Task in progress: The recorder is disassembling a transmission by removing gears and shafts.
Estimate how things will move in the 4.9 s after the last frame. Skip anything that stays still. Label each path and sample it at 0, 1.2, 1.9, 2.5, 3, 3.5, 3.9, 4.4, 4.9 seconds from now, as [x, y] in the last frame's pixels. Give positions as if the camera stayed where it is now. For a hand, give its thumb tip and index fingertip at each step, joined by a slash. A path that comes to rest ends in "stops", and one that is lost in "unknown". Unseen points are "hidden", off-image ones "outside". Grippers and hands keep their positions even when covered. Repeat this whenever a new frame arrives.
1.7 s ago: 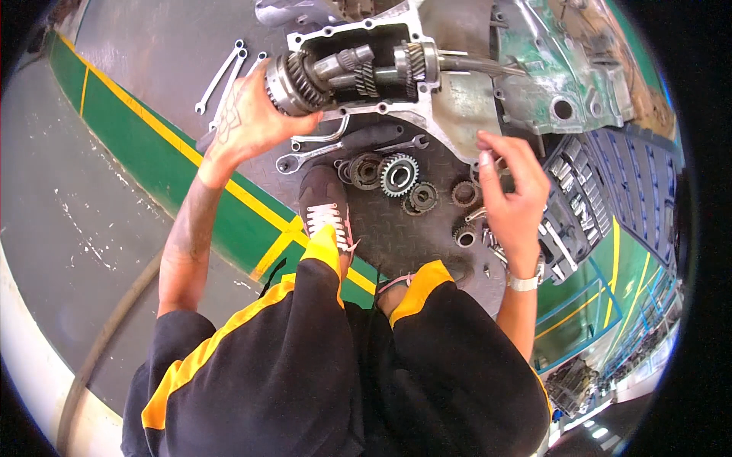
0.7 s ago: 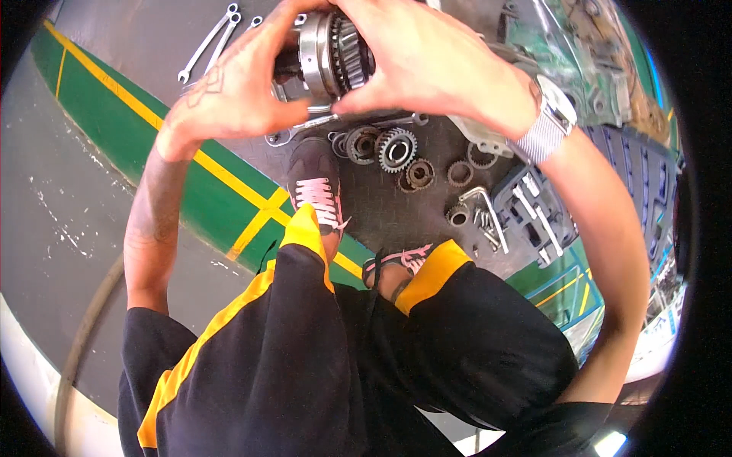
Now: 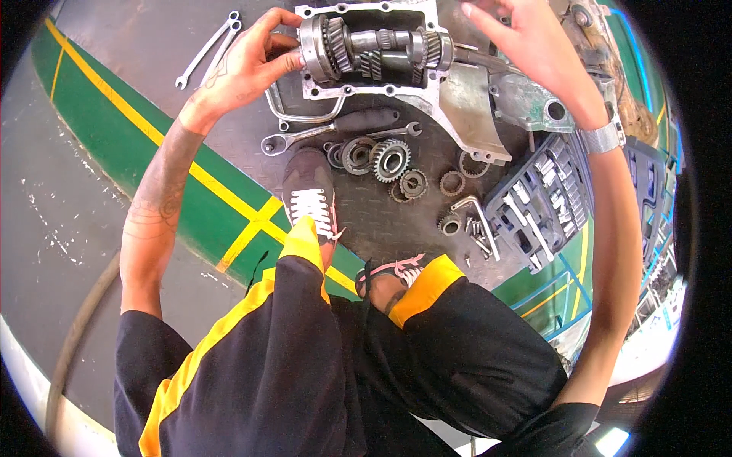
long splined main shaft with gears and synchronizer hub: [327, 48] [363, 51] [332, 52] [334, 50] [363, 58] [346, 52] [332, 47] [333, 44] [340, 48]
left hand: [299, 56]/[300, 26] [332, 56]/[337, 24] [327, 36]/[332, 13] [334, 74]/[334, 13] [346, 79]/[339, 11] [349, 70]/[350, 0] [354, 71]/[355, 5] [322, 67]/outside [353, 70]/[344, 0]
right hand: [472, 9]/outside [467, 72]/[460, 43] [459, 62]/[452, 41] [450, 62]/[448, 39] [389, 59]/[393, 34] [452, 52]/[434, 24] [473, 57]/[482, 55] [446, 59]/[456, 46] [478, 65]/[472, 37]

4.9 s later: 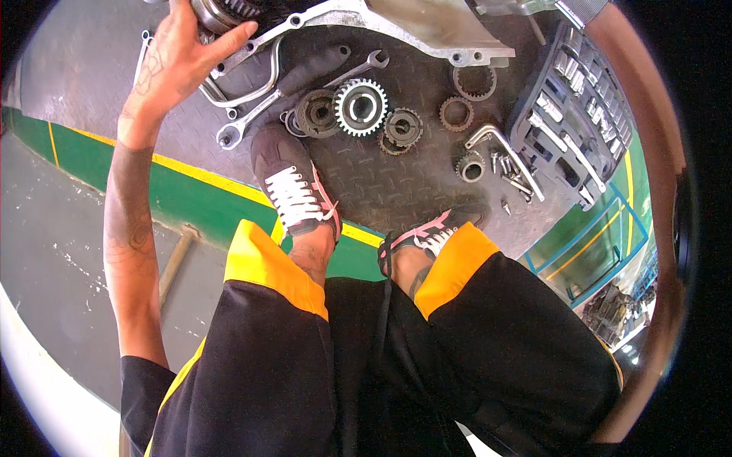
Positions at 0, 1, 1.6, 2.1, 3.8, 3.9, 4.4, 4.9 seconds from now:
long splined main shaft with gears and synchronizer hub: [226, 10] outside outside outside [240, 7] [247, 3] [259, 9] [259, 3]
left hand: [253, 24]/outside outside outside outside [176, 67]/[170, 63] [181, 61]/[173, 62] [183, 59]/[175, 52] [177, 61]/[171, 59]

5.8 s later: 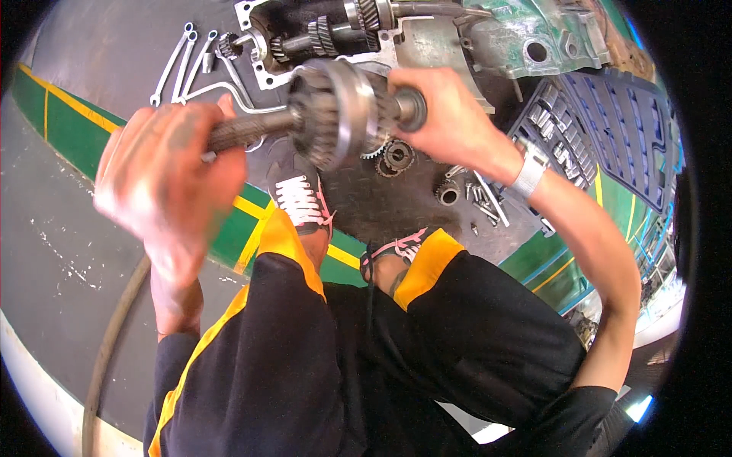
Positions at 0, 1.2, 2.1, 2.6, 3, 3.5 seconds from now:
long splined main shaft with gears and synchronizer hub: [336, 113] [467, 200] [457, 179] [422, 168] [402, 139] [284, 45]
round steel ball bearing: hidden hidden [276, 133] [387, 153] [337, 131] [233, 66]
left hand: [226, 102]/[208, 116] [310, 150]/[315, 121] [249, 170]/[298, 87] [398, 196]/[391, 108] [288, 175]/[274, 146] [240, 86]/[231, 59]
right hand: [393, 118]/[394, 93] [460, 214]/[463, 194] [447, 206]/[448, 182] [424, 194]/[426, 178] [433, 161]/[430, 144] [359, 34]/[359, 29]

